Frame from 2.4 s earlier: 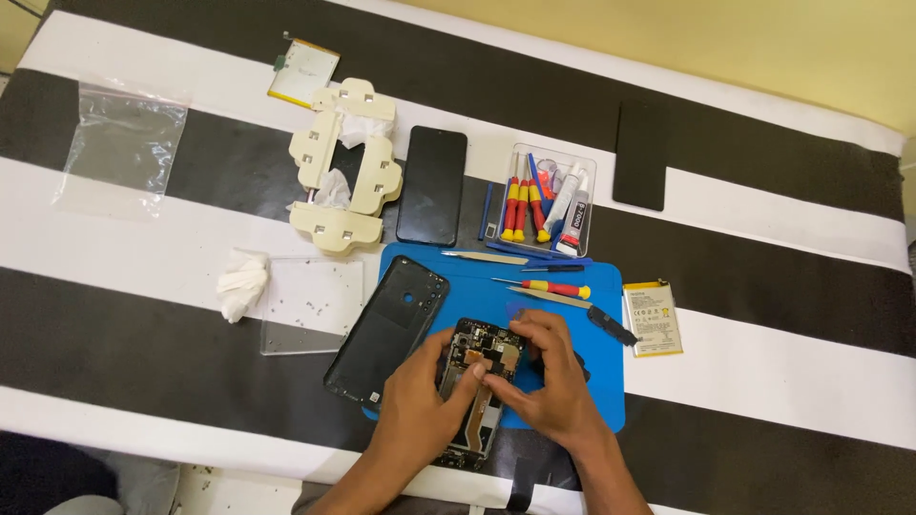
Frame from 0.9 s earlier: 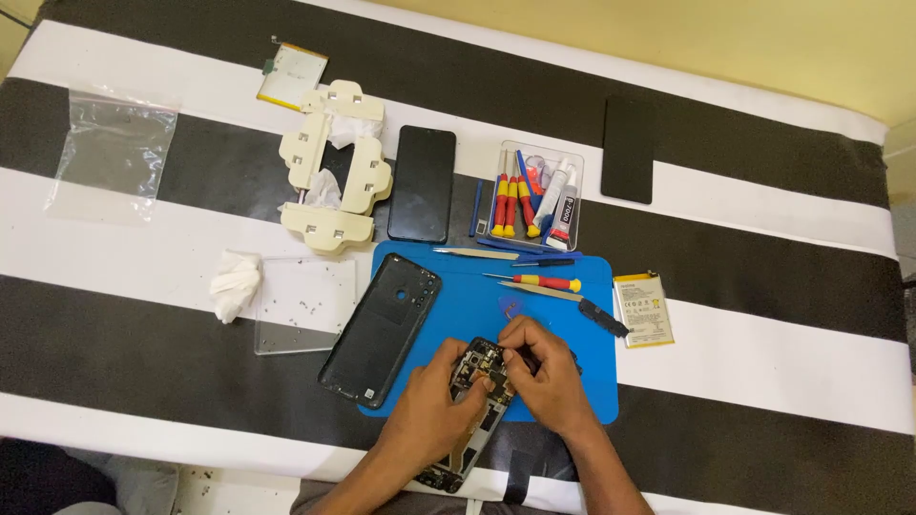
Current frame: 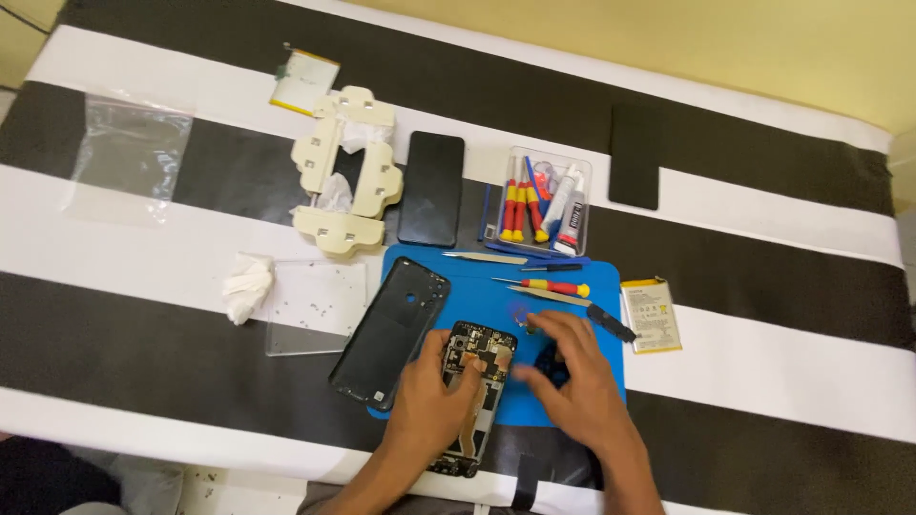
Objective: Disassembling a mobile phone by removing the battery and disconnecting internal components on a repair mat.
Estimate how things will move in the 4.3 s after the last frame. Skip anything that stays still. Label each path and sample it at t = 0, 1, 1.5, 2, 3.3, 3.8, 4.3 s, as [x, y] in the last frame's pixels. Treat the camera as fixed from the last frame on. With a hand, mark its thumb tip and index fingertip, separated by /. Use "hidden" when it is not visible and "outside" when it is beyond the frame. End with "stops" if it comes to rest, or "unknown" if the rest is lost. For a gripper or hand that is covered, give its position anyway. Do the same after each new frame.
opened phone with exposed circuit board: [468, 399] [468, 399] [471, 399] [469, 400] [463, 437] [465, 457] [442, 453]
left hand: [477, 359]/[460, 346] [473, 383]/[462, 337] [450, 383]/[450, 347] [446, 387]/[450, 372] [465, 400]/[435, 369] [459, 428]/[420, 386] [438, 419]/[405, 385]
right hand: [516, 370]/[527, 317] [504, 384]/[517, 338] [512, 382]/[514, 354] [508, 375]/[514, 343] [497, 398]/[505, 359] [507, 416]/[500, 400] [474, 406]/[470, 397]

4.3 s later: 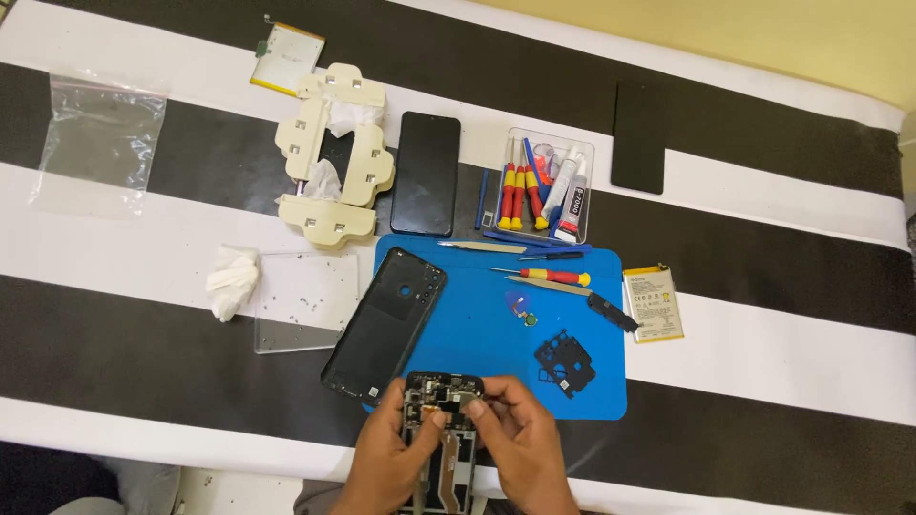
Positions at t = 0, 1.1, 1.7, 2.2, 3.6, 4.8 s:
opened phone with exposed circuit board: [441, 448] [469, 390] [468, 396] stops
black plastic motherboard cover: [564, 360] [564, 360] [564, 360] [564, 360] [586, 360] [471, 336]
left hand: [436, 413]/[402, 378] [477, 356]/[447, 319] [470, 372]/[445, 321] [462, 379]/[450, 334] [462, 390]/[480, 354] [450, 409]/[458, 375]
right hand: [473, 402]/[469, 392] [503, 344]/[503, 341] [502, 353]/[503, 342] [503, 376]/[502, 352] [569, 389]/[603, 342] [508, 327]/[502, 305]

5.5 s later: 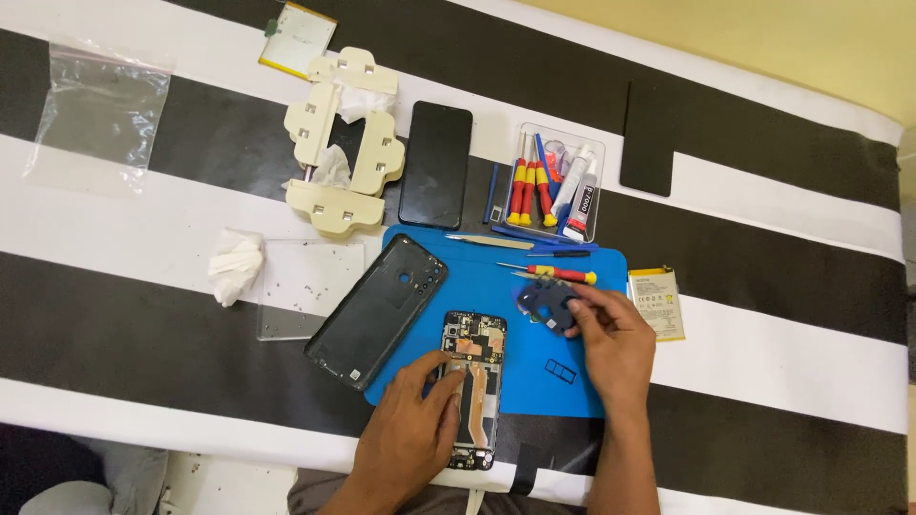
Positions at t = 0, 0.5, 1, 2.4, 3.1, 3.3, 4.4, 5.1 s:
black plastic motherboard cover: [550, 303] [582, 336] [574, 333] [572, 332] [571, 332] [572, 332] [572, 339] [589, 335]
left hand: [456, 401]/[461, 370] [455, 397]/[461, 370] [458, 384]/[469, 355] [453, 373]/[455, 352] [455, 377]/[457, 354] [452, 378]/[456, 356] [432, 383]/[439, 364] [439, 388]/[449, 364]
right hand: [573, 303]/[573, 283] [609, 329]/[608, 314] [598, 326]/[596, 314] [595, 326]/[595, 313] [596, 324]/[595, 313] [595, 325]/[595, 313] [563, 353]/[586, 312] [532, 343]/[536, 326]

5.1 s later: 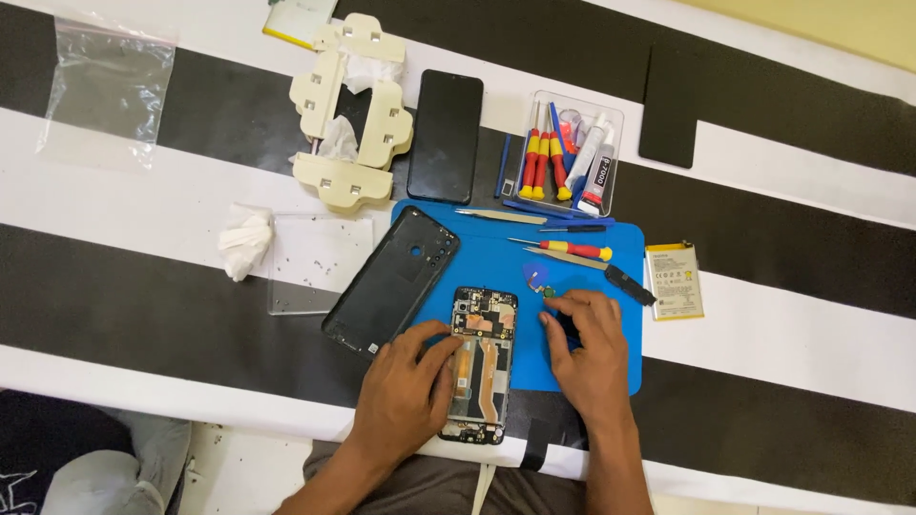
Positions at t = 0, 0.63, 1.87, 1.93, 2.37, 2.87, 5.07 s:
small green sensor with flex cable: [544, 290] [544, 290] [538, 323] [533, 324] [525, 329] [531, 324] [532, 316]
left hand: [448, 361]/[458, 337] [449, 362]/[459, 340] [486, 353]/[494, 332] [494, 344]/[501, 326] [485, 334]/[501, 320] [482, 335]/[498, 323] unknown
right hand: [543, 317]/[547, 300] [550, 307]/[561, 283] [556, 320]/[541, 310] [551, 323]/[534, 313] [537, 326]/[524, 315] [545, 322]/[531, 311] [536, 313]/[534, 298]

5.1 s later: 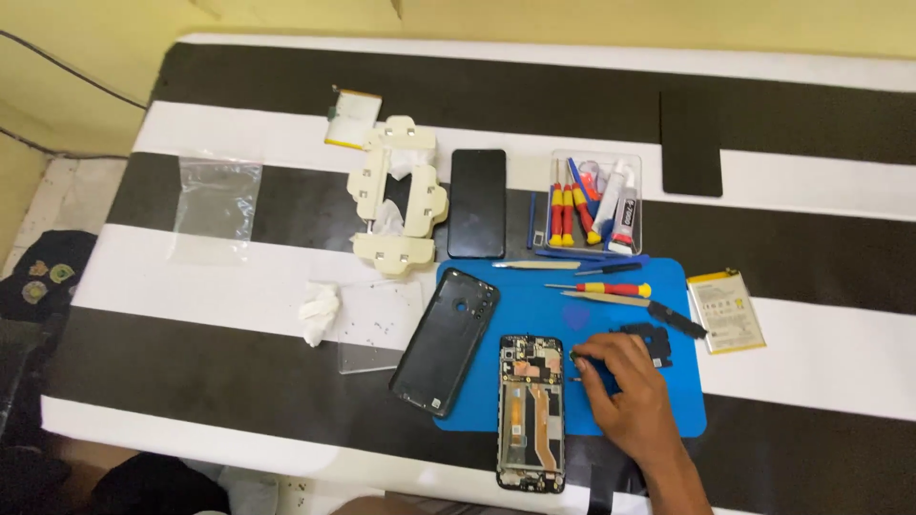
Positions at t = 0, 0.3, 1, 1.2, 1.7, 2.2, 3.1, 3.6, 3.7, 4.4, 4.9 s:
small green sensor with flex cable: [577, 366] [578, 366] [562, 367] [564, 367] [579, 367] [578, 372] [532, 380] stops
right hand: [578, 364]/[574, 348] [586, 368]/[581, 353] [568, 382]/[571, 369] [573, 375]/[567, 356] [587, 369]/[573, 354] [590, 373]/[577, 346] [546, 377]/[546, 363] [558, 386]/[550, 374] [552, 390]/[548, 379] [566, 383]/[560, 376] [546, 392]/[544, 384]

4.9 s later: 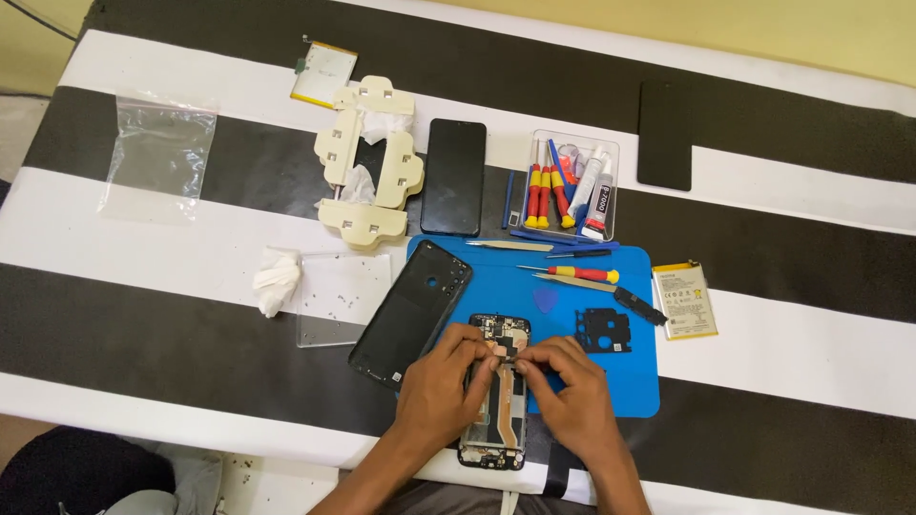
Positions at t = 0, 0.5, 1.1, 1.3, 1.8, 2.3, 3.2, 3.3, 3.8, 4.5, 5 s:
left hand: [492, 358]/[489, 357] [498, 358]/[495, 332] [496, 355]/[500, 339] stops
right hand: [520, 364]/[518, 356] [525, 350]/[519, 350] [518, 356]/[516, 350] [521, 358]/[520, 342] [531, 350]/[522, 343] [525, 353]/[521, 346] [531, 353]/[525, 342] stops

